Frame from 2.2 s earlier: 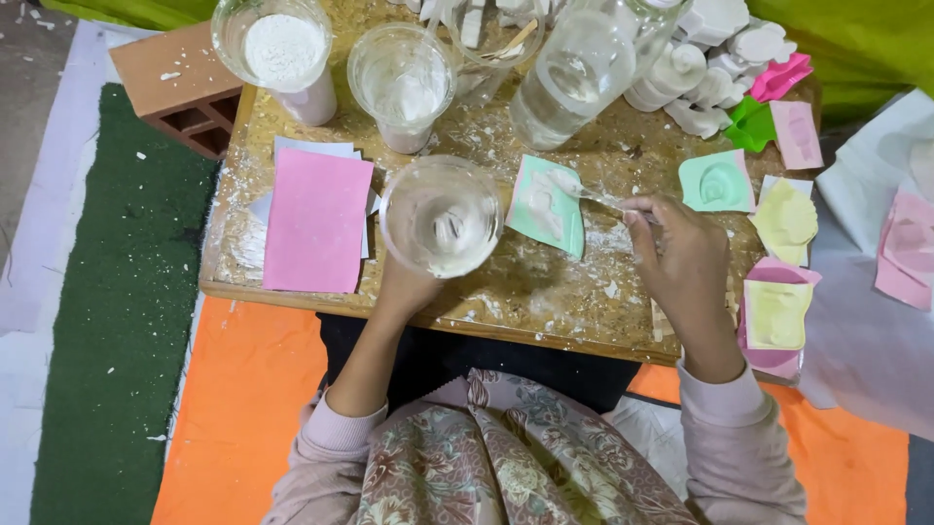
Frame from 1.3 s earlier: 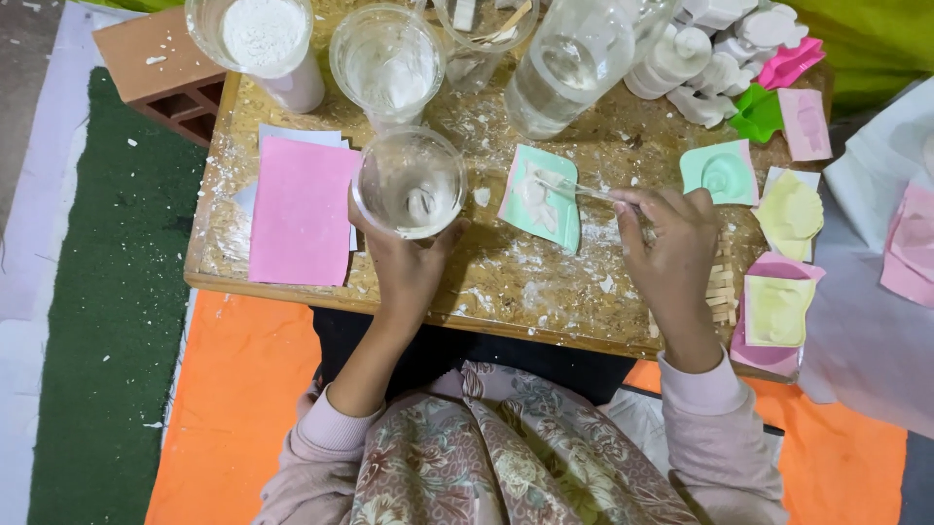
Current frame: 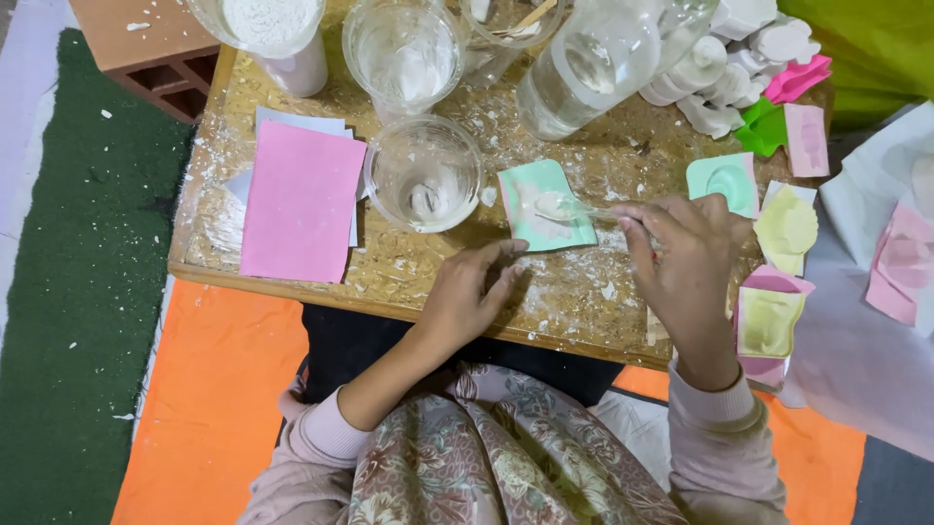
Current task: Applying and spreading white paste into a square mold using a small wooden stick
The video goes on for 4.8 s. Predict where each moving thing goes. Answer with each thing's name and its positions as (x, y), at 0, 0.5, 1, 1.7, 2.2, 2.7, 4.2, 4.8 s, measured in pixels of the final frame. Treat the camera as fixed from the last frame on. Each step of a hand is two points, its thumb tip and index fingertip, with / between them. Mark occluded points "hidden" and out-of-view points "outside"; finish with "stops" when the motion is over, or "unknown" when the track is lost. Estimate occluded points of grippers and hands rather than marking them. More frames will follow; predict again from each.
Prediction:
clear plastic spoon: (587, 213) (574, 211) (579, 236) (553, 237) (552, 234) (561, 221) (587, 223) (587, 236)
left hand: (520, 270)/(523, 248) (522, 273)/(524, 246) (531, 303)/(540, 272) (532, 307)/(540, 274) (532, 309)/(543, 270) (529, 301)/(538, 264) (527, 301)/(539, 264) (527, 293)/(534, 268)
right hand: (627, 216)/(618, 211) (614, 211)/(607, 209) (616, 253)/(610, 244) (593, 258)/(583, 249) (596, 250)/(582, 240) (606, 224)/(593, 218) (640, 221)/(622, 225) (627, 240)/(620, 234)

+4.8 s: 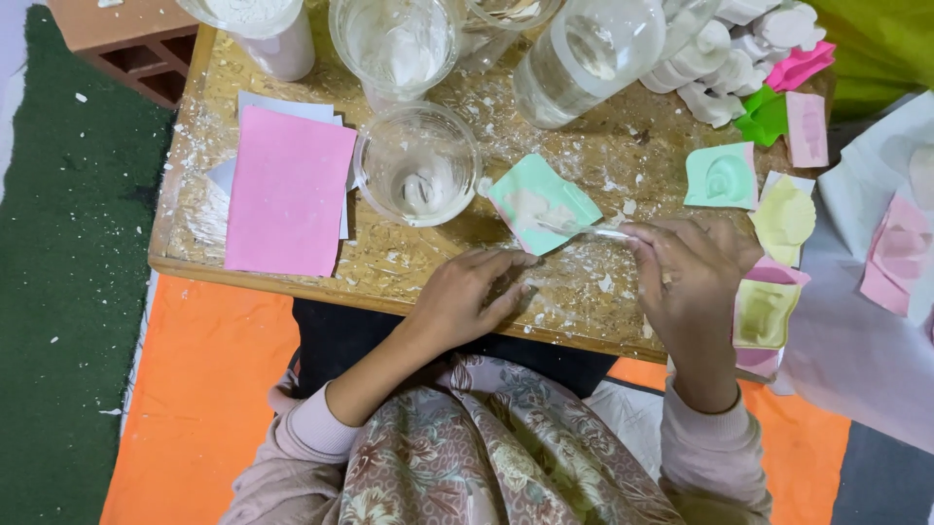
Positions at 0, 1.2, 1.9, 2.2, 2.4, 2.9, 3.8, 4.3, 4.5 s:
clear plastic spoon: (587, 229) (617, 219) (627, 225) (623, 223) (630, 225) (619, 228) (629, 223) (606, 211) (608, 200)
left hand: (524, 287)/(531, 261) (522, 291)/(536, 257) (522, 290)/(535, 256) (522, 290)/(535, 256) (524, 290)/(536, 256) (521, 289)/(535, 256) (528, 243)/(502, 255) (504, 220)/(510, 178) (515, 199)/(521, 179)
right hand: (627, 233)/(620, 227) (691, 226)/(651, 221) (689, 221)/(663, 226) (684, 221)/(659, 224) (694, 219)/(665, 226) (690, 232)/(657, 230) (678, 239)/(667, 242) (656, 230)/(640, 223) (656, 220)/(640, 210)

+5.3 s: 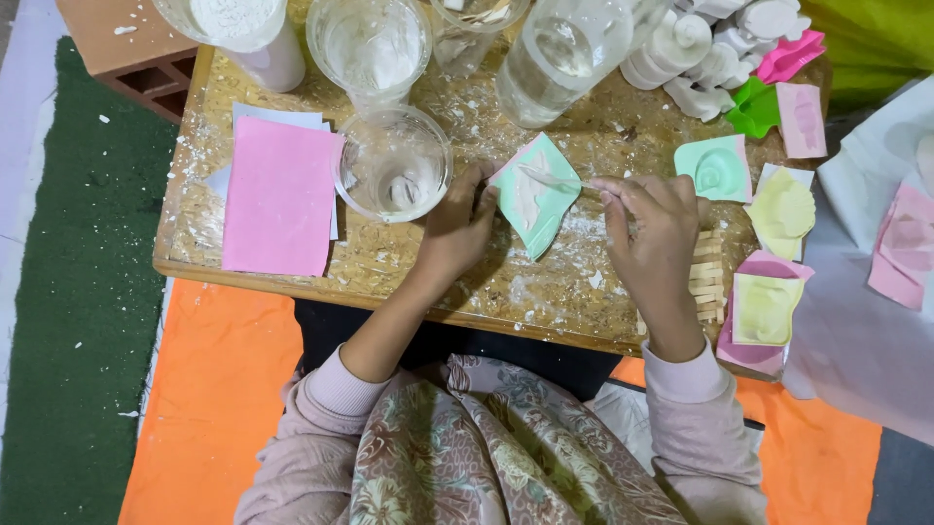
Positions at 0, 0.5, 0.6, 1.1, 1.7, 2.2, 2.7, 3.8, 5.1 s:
clear plastic spoon: (565, 182) (560, 184) (560, 185) (580, 187) (569, 179) (559, 186) (577, 191) (580, 171) (572, 205)
right hand: (612, 193)/(594, 184) (606, 192)/(586, 182) (606, 194)/(588, 185) (623, 195)/(609, 191) (612, 186)/(593, 180) (605, 191)/(593, 188) (625, 196)/(607, 192) (626, 182)/(611, 177) (612, 219)/(597, 211)

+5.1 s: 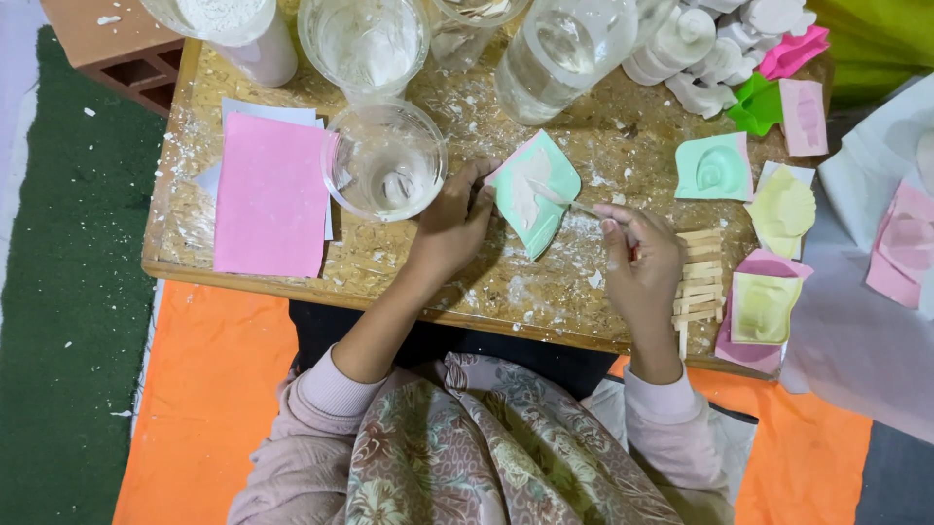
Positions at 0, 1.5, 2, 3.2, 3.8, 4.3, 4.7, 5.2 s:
clear plastic spoon: (572, 204) (567, 212) (574, 200) (583, 189) (576, 176) (571, 171) (566, 176) (573, 176)
right hand: (613, 219)/(597, 210) (592, 253)/(583, 231) (606, 240)/(593, 218) (612, 239)/(604, 215) (612, 208)/(599, 190) (615, 205)/(599, 186) stops

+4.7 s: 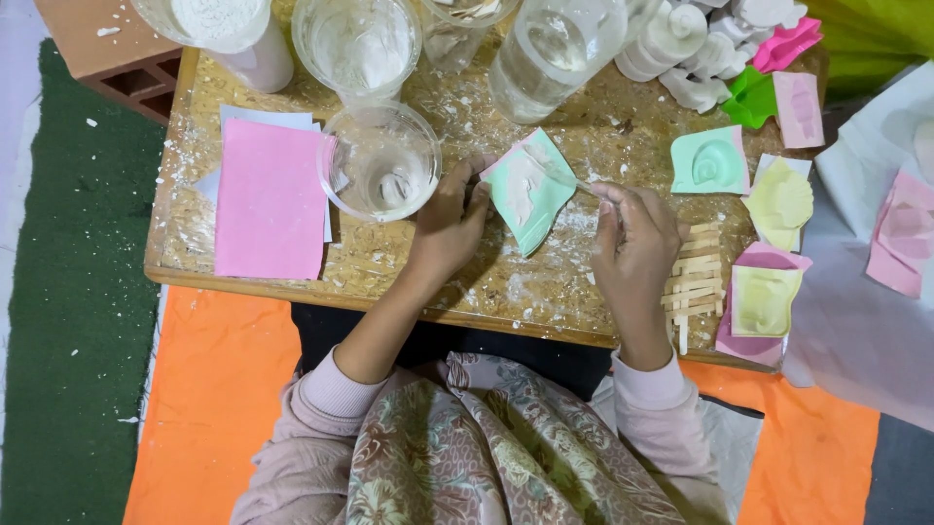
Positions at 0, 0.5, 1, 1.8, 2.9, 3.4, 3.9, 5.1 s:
clear plastic spoon: (560, 174) (568, 173) (569, 182) (550, 183) (560, 188) (570, 174) (550, 192) (551, 195)
left hand: (486, 184)/(493, 160) (485, 184)/(491, 164) (486, 184)/(491, 162) (483, 184)/(492, 162) (482, 182)/(491, 157) (482, 176)/(488, 145) stops

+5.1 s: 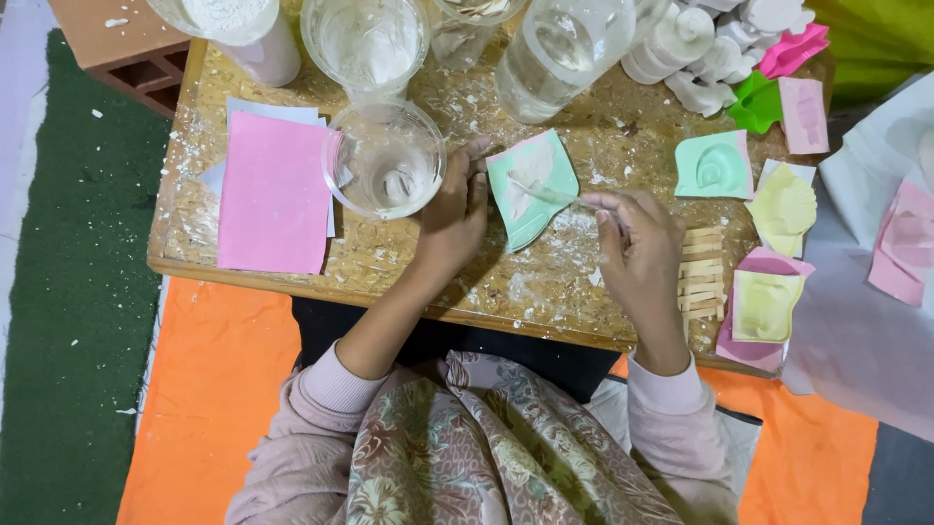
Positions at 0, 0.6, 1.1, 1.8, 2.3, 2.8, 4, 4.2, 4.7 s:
clear plastic spoon: (555, 195) (552, 216) (549, 227) (558, 220) (570, 210) (562, 200) (569, 176) (558, 187) (570, 167)
right hand: (606, 210)/(587, 197) (604, 229)/(584, 217) (600, 238)/(581, 230) (607, 245)/(589, 231) (623, 224)/(604, 216) (618, 209)/(599, 205) (622, 193)/(604, 184) (612, 200)/(590, 190) (617, 183)/(597, 172)

